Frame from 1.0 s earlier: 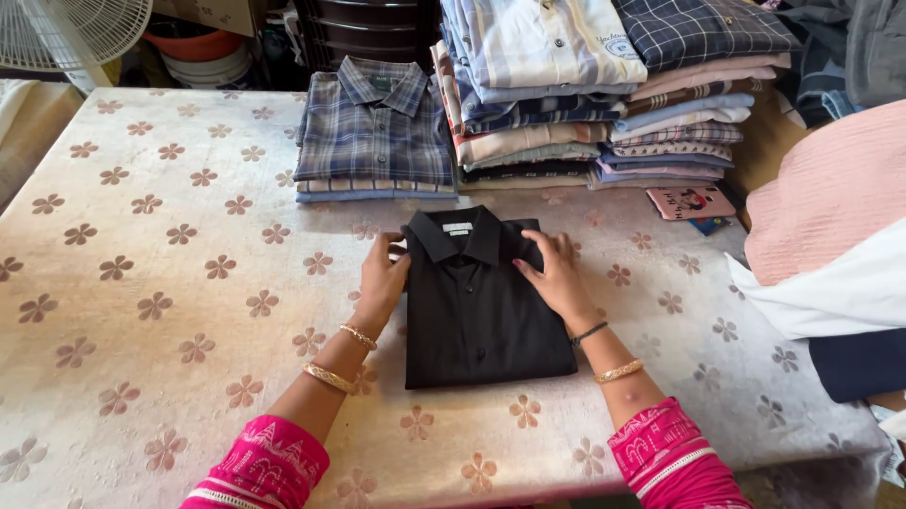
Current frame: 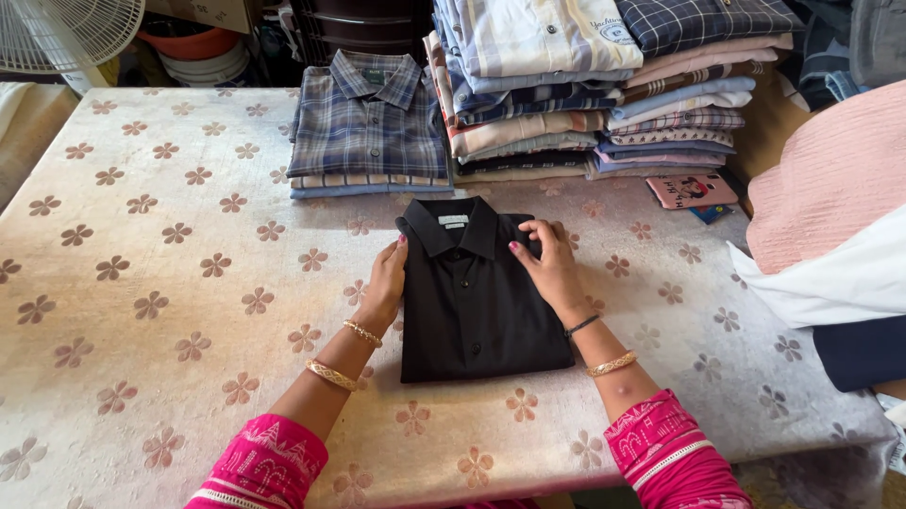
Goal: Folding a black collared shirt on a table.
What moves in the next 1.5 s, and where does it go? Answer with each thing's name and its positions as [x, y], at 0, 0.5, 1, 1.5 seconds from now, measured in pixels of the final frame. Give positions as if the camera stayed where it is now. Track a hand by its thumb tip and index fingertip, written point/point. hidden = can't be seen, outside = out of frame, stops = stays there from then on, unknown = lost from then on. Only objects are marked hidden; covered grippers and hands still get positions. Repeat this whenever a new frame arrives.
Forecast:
left hand: [402, 239]/[415, 242] [426, 247]/[413, 254] [402, 240]/[397, 245] [399, 242]/[408, 237]
right hand: [514, 245]/[524, 226] [474, 270]/[478, 236] [506, 246]/[507, 240] [510, 241]/[526, 222]

